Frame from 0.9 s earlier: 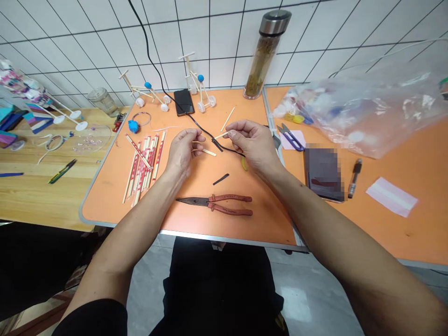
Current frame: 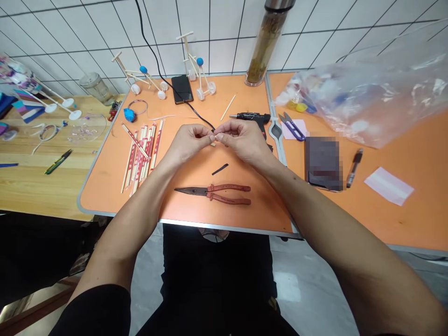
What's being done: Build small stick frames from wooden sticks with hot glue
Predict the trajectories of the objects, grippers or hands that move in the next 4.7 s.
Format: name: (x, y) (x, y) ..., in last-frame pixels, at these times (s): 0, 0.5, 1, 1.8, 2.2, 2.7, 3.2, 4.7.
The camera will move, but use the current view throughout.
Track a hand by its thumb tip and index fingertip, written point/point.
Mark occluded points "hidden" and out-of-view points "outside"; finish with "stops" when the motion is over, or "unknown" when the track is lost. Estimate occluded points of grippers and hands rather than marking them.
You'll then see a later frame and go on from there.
short wooden stick: (214, 139) (210, 142) (210, 144) (214, 134) (219, 128) (221, 125) (220, 125) (217, 131)
left hand: (217, 138)/(213, 141) (212, 141)/(211, 143) (212, 141)/(212, 146) (212, 120)/(203, 133) (204, 121)/(198, 125) (206, 117)/(199, 126) (200, 114)/(191, 124) (208, 119)/(202, 121)
right hand: (216, 137)/(215, 136) (215, 138)/(214, 136) (209, 139)/(215, 143) (218, 131)/(224, 135) (222, 123)/(228, 129) (225, 121)/(230, 127) (225, 120)/(230, 127) (221, 128)/(225, 132)

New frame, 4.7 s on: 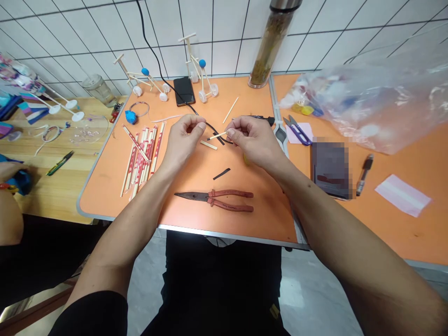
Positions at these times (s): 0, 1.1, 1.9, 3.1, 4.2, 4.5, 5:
short wooden stick: (218, 135) (216, 144) (218, 143) (217, 142) (206, 138) (203, 136) (200, 132)
black hot glue gun: (263, 119) (263, 119) (263, 119) (263, 119) (258, 103) (252, 106) (252, 112)
left hand: (209, 123)/(204, 124) (218, 144)/(216, 145) (220, 146)/(217, 147) (219, 145)/(217, 145) (212, 135)/(209, 137) (210, 132)/(206, 134) (205, 128)/(202, 130)
right hand: (223, 132)/(227, 136) (231, 169)/(227, 173) (233, 167)/(230, 172) (247, 145)/(242, 148) (261, 123)/(268, 118) (255, 126)/(257, 124) (250, 118)/(250, 128)

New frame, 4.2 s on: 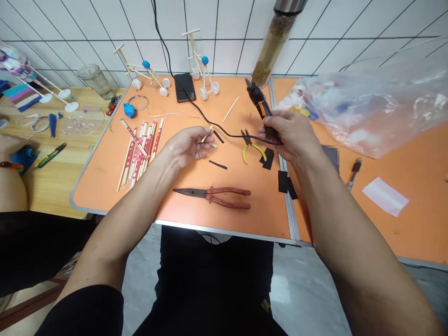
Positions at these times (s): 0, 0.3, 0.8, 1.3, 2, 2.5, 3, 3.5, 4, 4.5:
black hot glue gun: (260, 102) (255, 104) (256, 109) (245, 118) (241, 120) stops
left hand: (212, 132)/(209, 134) (211, 129)/(207, 131) (206, 125)/(203, 127) (208, 126)/(205, 128) stops
right hand: (260, 122)/(267, 118) (255, 125)/(257, 123) (251, 116)/(251, 126) (241, 133)/(242, 128) (238, 135)/(238, 130) stops

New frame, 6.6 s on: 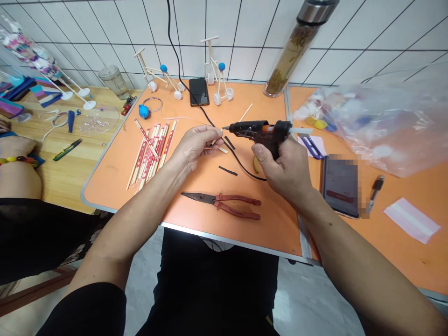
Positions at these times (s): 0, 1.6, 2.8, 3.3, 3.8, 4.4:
short wooden stick: (218, 136) (219, 138) (223, 143) (230, 144) stops
black hot glue gun: (260, 132) (272, 132) stops
thin black strip: (227, 171) (227, 171) (236, 158) (239, 152) (238, 149) (241, 144)
left hand: (224, 132)/(219, 135) (227, 134)/(222, 136) (232, 139)/(227, 141) (238, 146)/(232, 147) stops
right hand: (252, 143)/(253, 136) (284, 136)/(287, 143) (249, 159)/(247, 162) (247, 156)/(247, 159) (238, 148)/(238, 148) (240, 151)/(243, 151)

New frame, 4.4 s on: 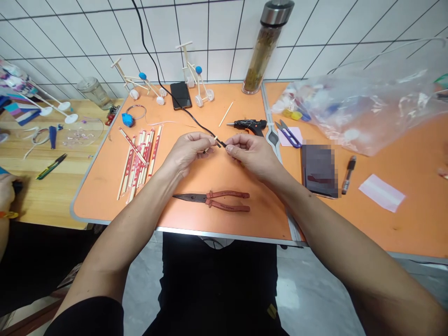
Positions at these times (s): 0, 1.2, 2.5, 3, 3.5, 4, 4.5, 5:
right hand: (223, 149)/(226, 149) (219, 139)/(228, 148) (218, 147)/(222, 146) (220, 141)/(226, 148) stops

